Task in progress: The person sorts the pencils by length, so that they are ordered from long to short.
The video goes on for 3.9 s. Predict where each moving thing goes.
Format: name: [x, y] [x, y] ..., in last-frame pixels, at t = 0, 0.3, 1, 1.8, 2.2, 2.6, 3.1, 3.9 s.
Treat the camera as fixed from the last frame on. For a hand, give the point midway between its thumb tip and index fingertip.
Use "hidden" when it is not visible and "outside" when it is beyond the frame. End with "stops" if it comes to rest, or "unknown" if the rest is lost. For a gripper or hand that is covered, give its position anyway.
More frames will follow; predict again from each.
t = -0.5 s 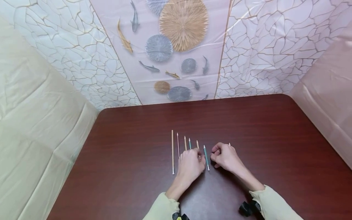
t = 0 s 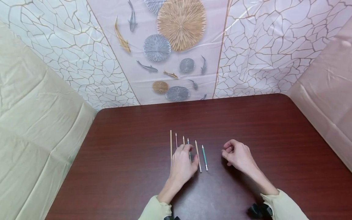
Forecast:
shortest pink pencil: [229, 152] [229, 152] [229, 152] [229, 152] [229, 153] [229, 153] [227, 154] [217, 156]
left hand: [198, 151] [193, 150] [185, 150] [174, 151] stops
right hand: [227, 150] [233, 149] [235, 149] [233, 149] [231, 149] [231, 150] [230, 152] [219, 153]

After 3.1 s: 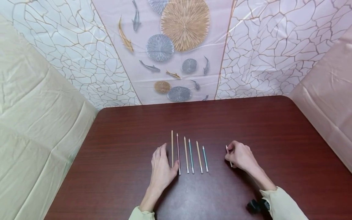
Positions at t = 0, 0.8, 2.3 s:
shortest pink pencil: [229, 156] [218, 157] [211, 160]
right hand: [231, 153] [221, 154] [215, 156]

